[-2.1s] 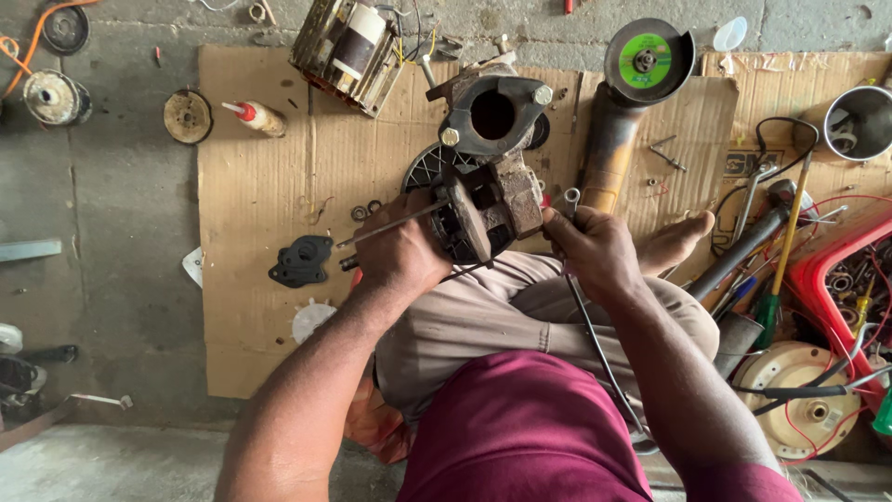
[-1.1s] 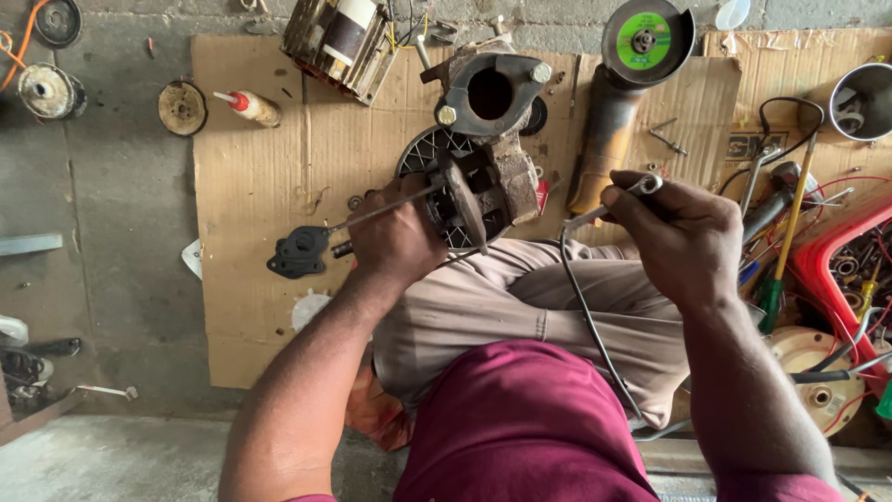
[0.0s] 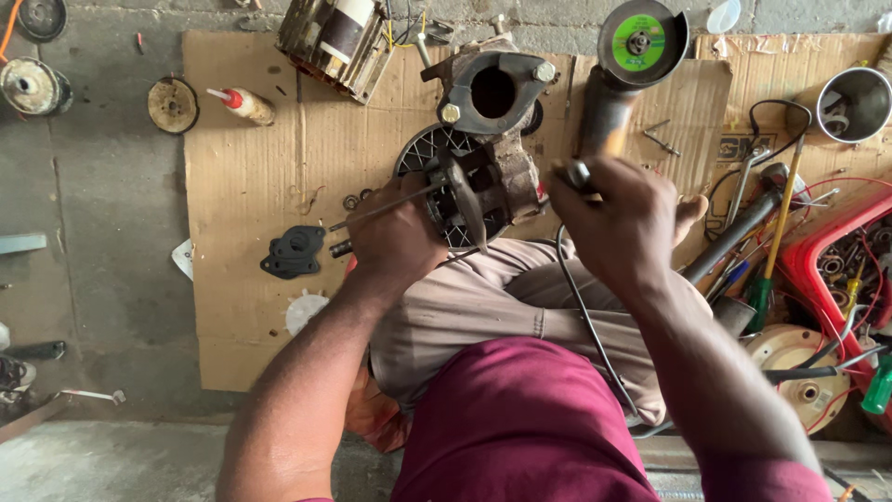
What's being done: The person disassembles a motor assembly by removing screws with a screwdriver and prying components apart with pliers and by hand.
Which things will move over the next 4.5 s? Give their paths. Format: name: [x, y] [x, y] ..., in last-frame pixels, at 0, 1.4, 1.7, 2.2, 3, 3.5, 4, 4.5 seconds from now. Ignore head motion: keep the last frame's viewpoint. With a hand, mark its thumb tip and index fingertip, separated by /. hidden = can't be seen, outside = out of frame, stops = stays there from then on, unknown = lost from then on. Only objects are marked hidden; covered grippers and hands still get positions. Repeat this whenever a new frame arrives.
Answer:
steel combination wrench: [567, 183] [537, 220] [534, 201] [564, 171] [558, 201] [576, 234] [555, 158] [546, 205]
cast iron pump casing with flanges: [492, 106] [483, 110] [480, 111] [485, 106] [487, 104] [481, 109] [461, 150] [454, 156]
rotor assembly with bracket and brass impeller: [460, 204] [452, 205] [449, 203] [452, 200] [452, 197] [453, 203] [442, 230] [440, 238]
left hand: [429, 208]/[417, 192] [436, 215]/[415, 180] [433, 206]/[413, 182] [408, 200]/[412, 185] [425, 221]/[402, 178] [409, 202]/[409, 178] [449, 244]/[427, 216] [439, 241]/[426, 209]
right hand: [557, 181]/[571, 182] [542, 242]/[536, 229] [539, 178]/[529, 168] [556, 182]/[563, 141] [570, 198]/[560, 184] [570, 234]/[566, 215] [546, 185]/[542, 163] [558, 199]/[546, 191]

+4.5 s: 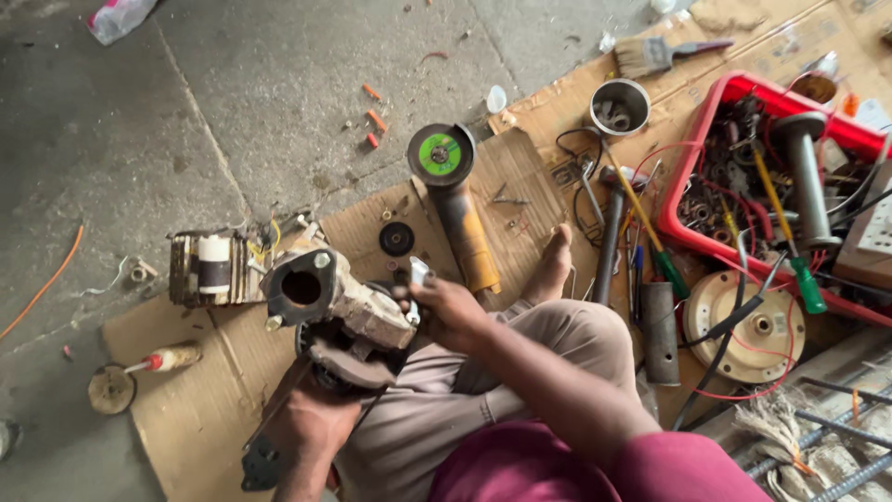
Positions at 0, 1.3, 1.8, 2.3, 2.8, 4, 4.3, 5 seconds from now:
steel combination wrench: [415, 290] [442, 293] [440, 285] [461, 260] [430, 247] [368, 280] [388, 295] [366, 303]
cast iron pump casing with flanges: [323, 296] [321, 263] [323, 263] [322, 263] [319, 271] [325, 249] stops
rotor assembly with bracket and brass impeller: [347, 365] [344, 342] [346, 344] [345, 343] [342, 350] [343, 332] stops
left hand: [347, 368]/[323, 349] [331, 357]/[302, 341] [333, 362]/[304, 341] [339, 359]/[302, 340] [333, 354]/[303, 344] [331, 356]/[308, 341] [333, 353]/[309, 342] [335, 359]/[314, 349]
right hand: [420, 281]/[410, 280] [414, 307]/[414, 304] [420, 298]/[415, 292] [439, 264]/[437, 271] [412, 243]/[416, 247] [359, 281]/[368, 270] [393, 295]/[399, 294] [399, 332]/[386, 309]

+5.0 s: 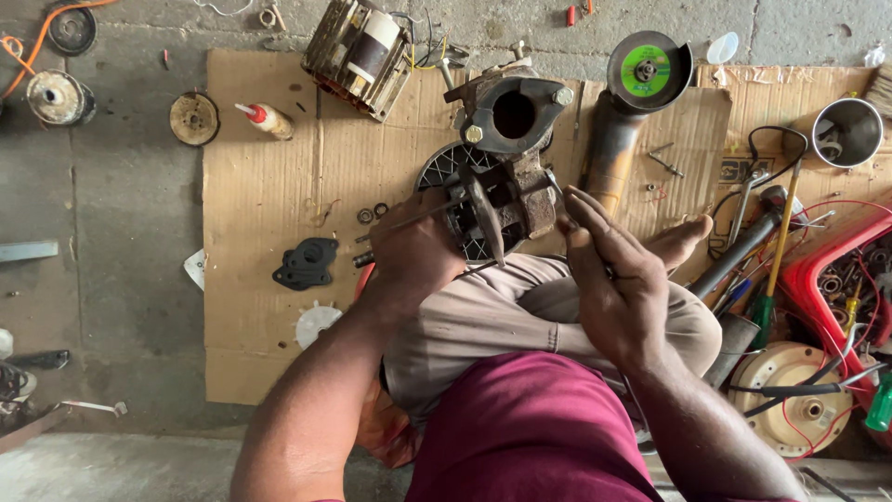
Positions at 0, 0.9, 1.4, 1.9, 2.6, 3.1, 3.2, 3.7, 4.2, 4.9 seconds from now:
steel combination wrench: [559, 194] [562, 150] [587, 153] [601, 164] [614, 157] [589, 155] [609, 156] [603, 152] [626, 160] [622, 159]
left hand: [448, 229]/[438, 209] [440, 220]/[441, 197] [435, 217]/[438, 197] [432, 221]/[437, 201] [429, 222]/[435, 208] [429, 217]/[437, 201] [428, 213]/[438, 200] [430, 220]/[438, 204] [433, 226]/[435, 202] [431, 230]/[435, 202]
right hand: [576, 241]/[575, 211] [571, 166]/[576, 143] [554, 167]/[553, 167] [558, 173]/[555, 162] [564, 170]/[563, 159] [556, 164]/[552, 167] [560, 174]/[559, 165] [570, 159]/[568, 163] [573, 181]/[575, 160] [574, 175]/[572, 153]

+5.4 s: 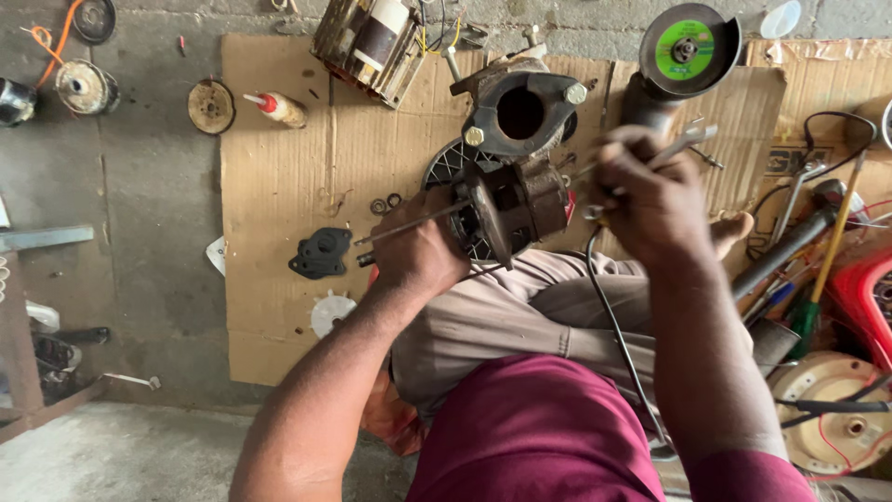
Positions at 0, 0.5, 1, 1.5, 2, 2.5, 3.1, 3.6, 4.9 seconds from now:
steel combination wrench: [659, 158] [588, 147] [564, 177] stops
cast iron pump casing with flanges: [520, 120] [509, 134] [519, 129] [529, 105] [529, 123] [533, 111] [544, 102] [535, 138] [806, 154]
rotor assembly with bracket and brass impeller: [484, 213] [476, 226] [480, 221] [484, 204] [488, 220] [491, 213] [494, 202] [494, 227] [459, 232]
left hand: [445, 230]/[443, 198] [464, 234]/[443, 193] [460, 231]/[446, 207] [446, 207]/[447, 193] [463, 241]/[455, 218] [458, 238]/[455, 213] [466, 237]/[461, 212] [477, 234]/[462, 204] [455, 264]/[442, 225]
right hand: [618, 152]/[621, 146] [565, 158]/[574, 154] [630, 109]/[581, 45] [512, 112]/[547, 37] [521, 120]/[511, 116] [532, 130]/[530, 126] [535, 145]/[525, 117] [538, 146]/[527, 131] [891, 164]/[835, 104]

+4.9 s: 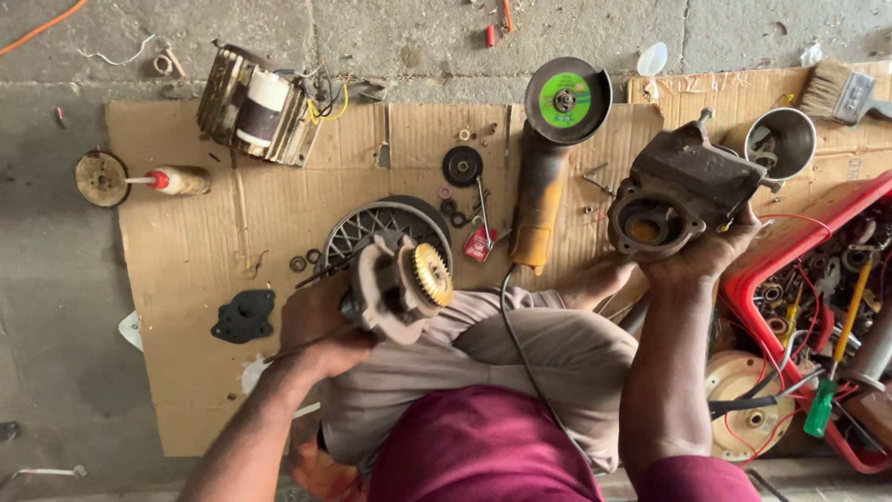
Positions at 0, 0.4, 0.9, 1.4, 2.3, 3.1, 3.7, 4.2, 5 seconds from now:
cast iron pump casing with flanges: [690, 188] [691, 156] [655, 167] [653, 173] stops
rotor assembly with bracket and brass impeller: [383, 290] [391, 297] [390, 296] [387, 281] [383, 284] [382, 289] [378, 288] [378, 283] [400, 270]
left hand: [382, 323]/[366, 284] [388, 327]/[370, 281] [384, 322]/[369, 283] [374, 318]/[365, 290] [370, 306]/[349, 279] [422, 311]/[337, 255] [389, 319]/[374, 238] [368, 294]/[361, 239] [382, 298]/[373, 227]
right hand: [752, 201]/[705, 148] [746, 153]/[695, 117] [699, 172]/[668, 155] [686, 202]/[680, 200] [447, 279]/[413, 215] [442, 295]/[412, 233] [452, 231]/[455, 281] [421, 319]/[428, 248] [458, 235]/[458, 260]

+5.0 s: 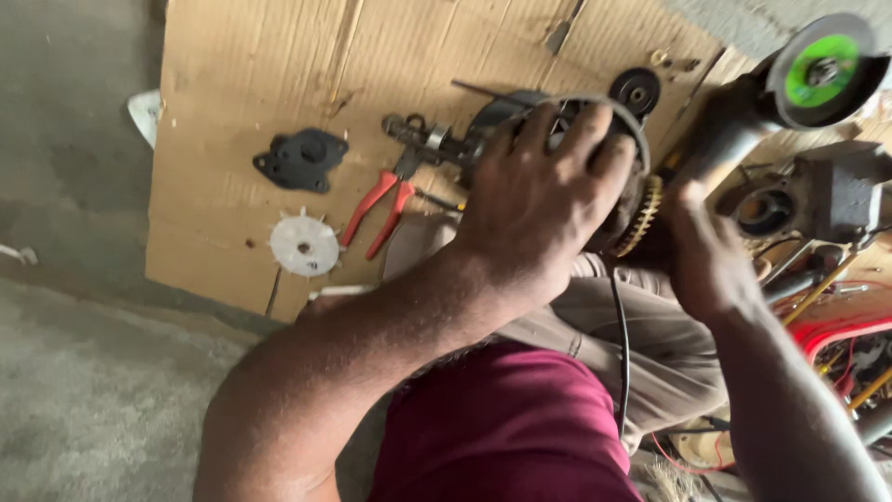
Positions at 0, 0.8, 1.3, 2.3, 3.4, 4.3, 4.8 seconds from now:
rotor assembly with bracket and brass impeller: [578, 188] [583, 191] [578, 195] [550, 214] stops
left hand: [555, 215]/[617, 125] [609, 214]/[633, 136] [599, 222]/[634, 138] [580, 238]/[617, 188] [584, 259]/[620, 201] [569, 252]/[616, 196] [562, 253]/[618, 193]
right hand: [677, 179]/[622, 203] [631, 269]/[671, 183] [682, 208]/[642, 206] [662, 219]/[589, 247] [609, 264]/[607, 228] [645, 236]/[619, 221] [671, 239]/[612, 233]

